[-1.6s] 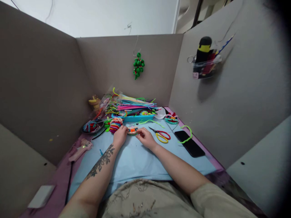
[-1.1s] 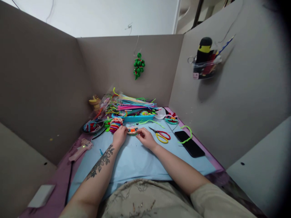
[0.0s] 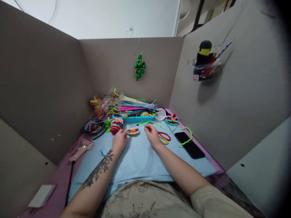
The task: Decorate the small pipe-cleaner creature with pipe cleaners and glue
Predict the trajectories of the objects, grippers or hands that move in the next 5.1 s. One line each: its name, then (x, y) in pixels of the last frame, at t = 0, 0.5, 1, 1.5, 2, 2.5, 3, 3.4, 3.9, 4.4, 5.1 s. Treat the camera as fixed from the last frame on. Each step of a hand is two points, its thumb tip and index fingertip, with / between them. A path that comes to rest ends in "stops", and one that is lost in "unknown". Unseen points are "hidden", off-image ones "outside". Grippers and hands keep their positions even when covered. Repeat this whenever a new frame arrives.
right hand: (145, 128)/(145, 127) (143, 130)/(142, 129) (140, 132)/(139, 129) (133, 134)/(131, 126) (133, 134)/(131, 127) (133, 134)/(131, 127) (133, 134)/(131, 127) (133, 134)/(131, 127) (133, 135)/(131, 127) (135, 139)/(132, 129) (136, 138)/(132, 130)

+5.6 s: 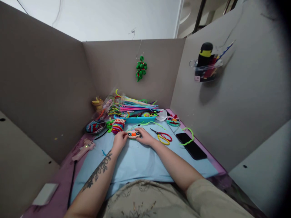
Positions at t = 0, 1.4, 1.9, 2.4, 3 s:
right hand: (138, 139)/(134, 130) (138, 139)/(134, 130) (138, 139)/(134, 130) (138, 139)/(134, 130) (139, 132)/(136, 130)

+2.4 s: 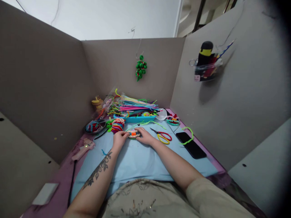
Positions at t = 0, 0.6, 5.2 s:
right hand: (138, 138)/(134, 130) (138, 132)/(136, 130) (134, 147)/(133, 148)

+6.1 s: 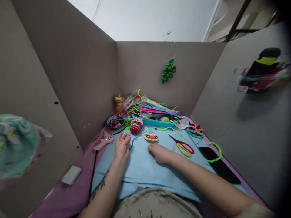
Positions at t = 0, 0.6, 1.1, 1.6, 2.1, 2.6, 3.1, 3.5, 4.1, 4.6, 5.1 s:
long mint-green pipe cleaner: (153, 128) (153, 128) (153, 128) (153, 128) (153, 128) (153, 128) (153, 128) (153, 128) (154, 129) (179, 140) (178, 141)
blue pipe cleaner: (133, 143) (133, 143) (133, 143) (133, 143) (133, 143) hidden hidden hidden (146, 142) (142, 145) (142, 143)
left hand: (129, 136)/(123, 134) (118, 134)/(123, 136) (140, 141)/(142, 139) (147, 125)/(143, 120) (140, 130)/(138, 126) (137, 136)/(135, 137) (140, 136)/(138, 138) (139, 136)/(138, 138) (146, 138)/(145, 138) (141, 137)/(138, 138) (137, 147)/(136, 146)
right hand: (154, 153)/(150, 154) (125, 122)/(122, 120) (150, 148)/(150, 152) (172, 130)/(168, 133) (170, 132)/(168, 134) (170, 132)/(168, 134) (168, 134)/(166, 137) (168, 135)/(166, 137) (166, 136)/(163, 129) (177, 129)/(173, 128) (175, 130)/(171, 130)

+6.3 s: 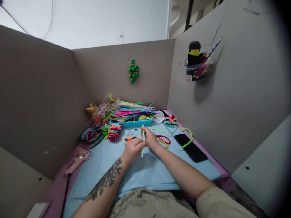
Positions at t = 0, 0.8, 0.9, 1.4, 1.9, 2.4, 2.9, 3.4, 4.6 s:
long mint-green pipe cleaner: (144, 142) (122, 134) (122, 134) (121, 135) (117, 135) (116, 178) (112, 174) (112, 176) (114, 181)
left hand: (143, 145)/(147, 144) (111, 135)/(113, 135) (111, 136)/(113, 135) (108, 135)/(110, 135) (116, 138)/(116, 131) (134, 147)/(135, 144) (121, 140)/(123, 138) (123, 142)/(125, 141) (136, 150)/(135, 149)
right hand: (143, 133)/(140, 129) (143, 134)/(143, 130) (144, 134)/(144, 130) (142, 137)/(140, 132) (138, 138)/(136, 137) (134, 145)/(130, 141) (135, 133)/(133, 133) (141, 121)/(140, 121) (138, 150)/(135, 148)

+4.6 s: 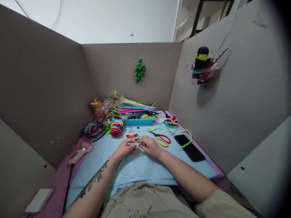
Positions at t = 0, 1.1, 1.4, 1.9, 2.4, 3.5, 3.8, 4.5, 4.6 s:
small translucent white stick: (138, 144) (140, 150) (140, 150) (139, 146) (139, 141) hidden hidden (138, 146) (138, 146)
left hand: (138, 145)/(137, 145) (139, 146)/(139, 146) (139, 146)/(140, 146) (136, 144)/(139, 144) (135, 141)/(135, 141) (137, 145)/(135, 146) (137, 143)/(138, 142) (135, 139)/(137, 142) (136, 139)/(137, 142)
right hand: (140, 145)/(137, 144) (139, 146)/(135, 145) (140, 146)/(136, 146) (140, 143)/(138, 144) (140, 141)/(140, 138) (139, 145)/(135, 143) (141, 142)/(135, 140) stops

